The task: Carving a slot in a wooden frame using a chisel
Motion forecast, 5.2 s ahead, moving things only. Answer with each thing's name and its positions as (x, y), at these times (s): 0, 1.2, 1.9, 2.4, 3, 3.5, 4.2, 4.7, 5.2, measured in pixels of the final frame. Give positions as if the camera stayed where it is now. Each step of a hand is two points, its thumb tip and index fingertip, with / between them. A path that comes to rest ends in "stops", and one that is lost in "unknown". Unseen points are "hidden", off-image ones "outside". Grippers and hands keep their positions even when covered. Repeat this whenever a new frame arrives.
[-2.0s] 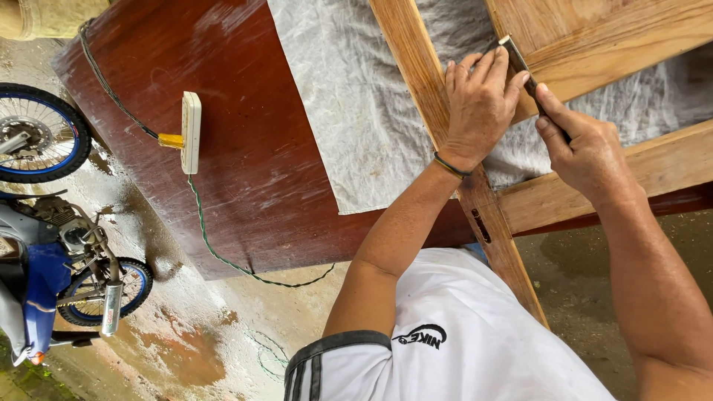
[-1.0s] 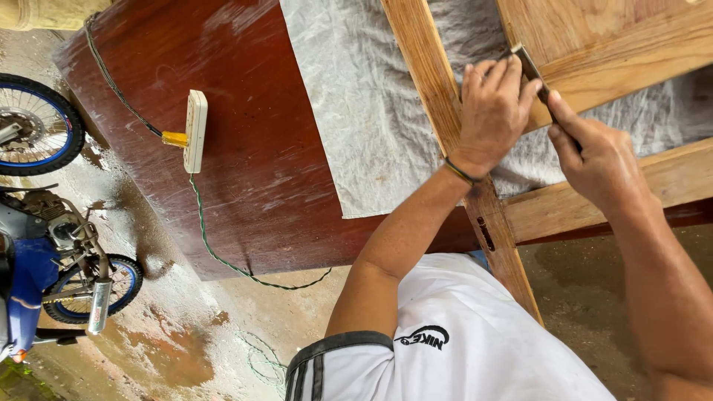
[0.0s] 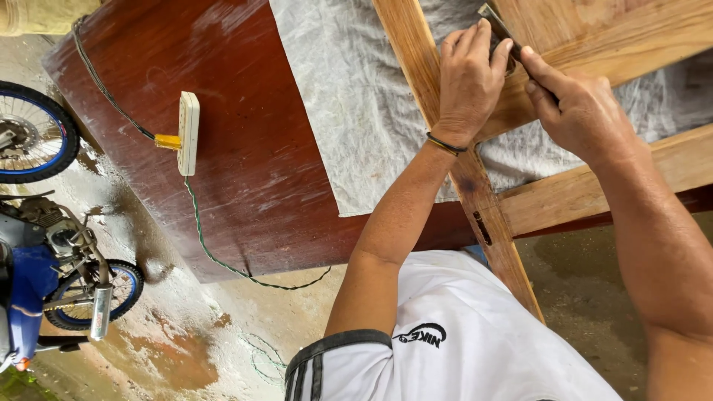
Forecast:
metal chisel with dark handle: (520, 55) (542, 65) (568, 73) (538, 95) (533, 93) (531, 84) (542, 104) stops
left hand: (513, 47)/(491, 27) (529, 51)/(506, 29) (521, 75)/(507, 45) (535, 87)/(508, 62) (532, 82)/(510, 65) (528, 72)/(505, 57) (543, 95)/(509, 67) stops
right hand: (535, 88)/(527, 52) (556, 93)/(551, 59) (579, 104)/(582, 91) (548, 131)/(548, 95) (544, 129)/(544, 93) (541, 121)/(539, 84) (552, 143)/(553, 107) stops

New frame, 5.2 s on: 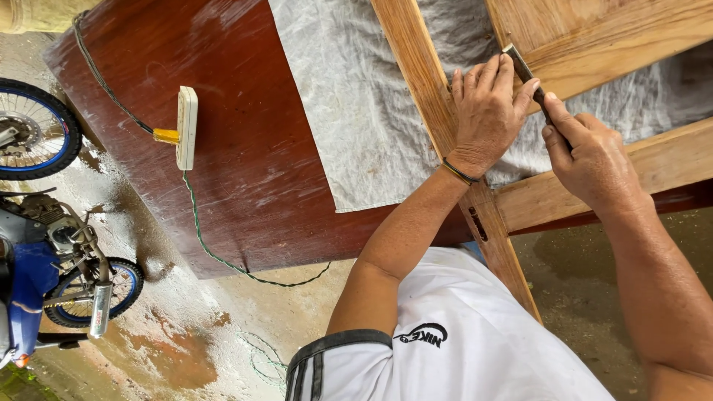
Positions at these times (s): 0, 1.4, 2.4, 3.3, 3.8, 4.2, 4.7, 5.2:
metal chisel with dark handle: (539, 96) (560, 109) (574, 103) (601, 61) (597, 58) (593, 59) (588, 66) (576, 74)
left hand: (536, 85)/(508, 60) (514, 108)/(495, 67) (539, 118)/(512, 96) (551, 65)/(563, 77) (542, 61)/(561, 71) (538, 63)/(558, 72) (531, 71)/(551, 80) (518, 75)/(539, 86)
right hand: (551, 131)/(547, 95) (566, 145)/(572, 105) (582, 135)/(580, 113) (623, 63)/(615, 49) (627, 57)/(619, 42) (623, 57)/(615, 43) (611, 69)/(599, 53) (591, 77)/(583, 66)

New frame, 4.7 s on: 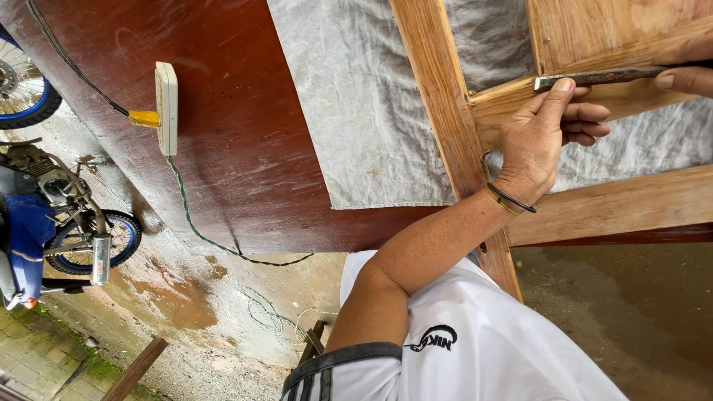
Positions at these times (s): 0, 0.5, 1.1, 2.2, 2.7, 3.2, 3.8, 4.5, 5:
metal chisel with dark handle: (632, 74) (617, 85) (578, 99) outside outside stops
folded piece of brown sandpaper: hidden hidden hidden hidden hidden hidden (579, 91) (528, 98) (526, 78)
left hand: (565, 81)/(588, 93) (550, 86)/(572, 99) (503, 118)/(518, 126) (546, 142)/(542, 68) (540, 142)/(534, 87) (493, 152)/(495, 118) (442, 127)/(427, 80) (447, 112)/(412, 61) (448, 113)/(416, 66)
right hand: (658, 80)/(648, 57) (634, 93)/(627, 77) (590, 108)/(589, 99) outside unknown

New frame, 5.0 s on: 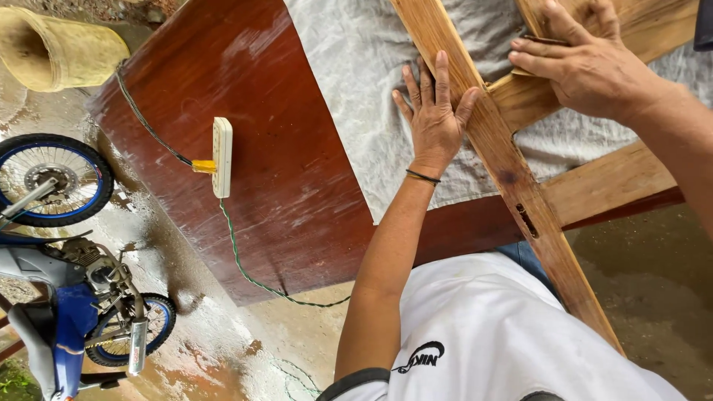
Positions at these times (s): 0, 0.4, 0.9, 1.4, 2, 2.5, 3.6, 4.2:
folded piece of brown sandpaper: (539, 53) (549, 46) (562, 36) (531, 5) outside hidden hidden hidden
right hand: (559, 75)/(515, 56) (564, 58)/(519, 37) (586, 64)/(523, 39) (548, 38)/(501, 18) (536, 14)/outside outside outside unknown

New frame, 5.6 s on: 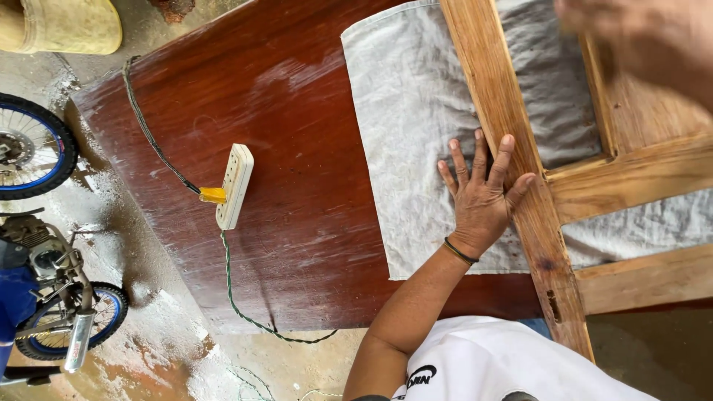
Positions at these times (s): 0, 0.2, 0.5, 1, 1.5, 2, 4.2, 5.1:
left hand: (531, 181)/(508, 141) (530, 182)/(505, 145) (531, 179)/(507, 138) (532, 184)/(509, 145) (533, 186)/(509, 144) (533, 184)/(509, 143) (536, 177)/(510, 134) (662, 80)/(622, 13)

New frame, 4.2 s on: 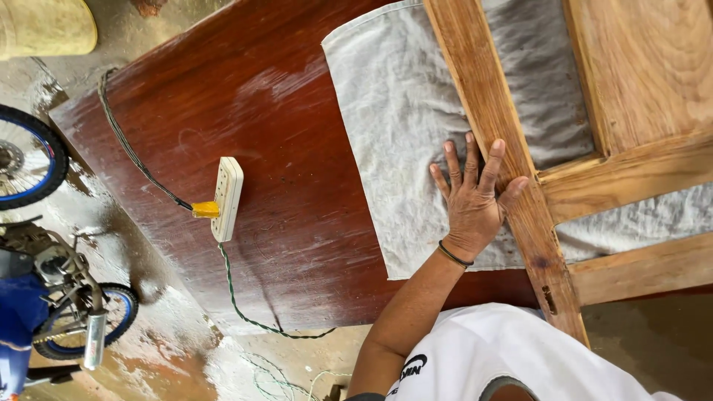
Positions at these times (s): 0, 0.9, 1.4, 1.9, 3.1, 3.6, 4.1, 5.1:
metal chisel with dark handle: hidden outside outside hidden outside (707, 13) (709, 8) outside
left hand: (526, 185)/(499, 143) (653, 83)/(612, 14) outside (614, 69)/(581, 14) (610, 27)/outside (612, 28)/outside (612, 25)/outside outside

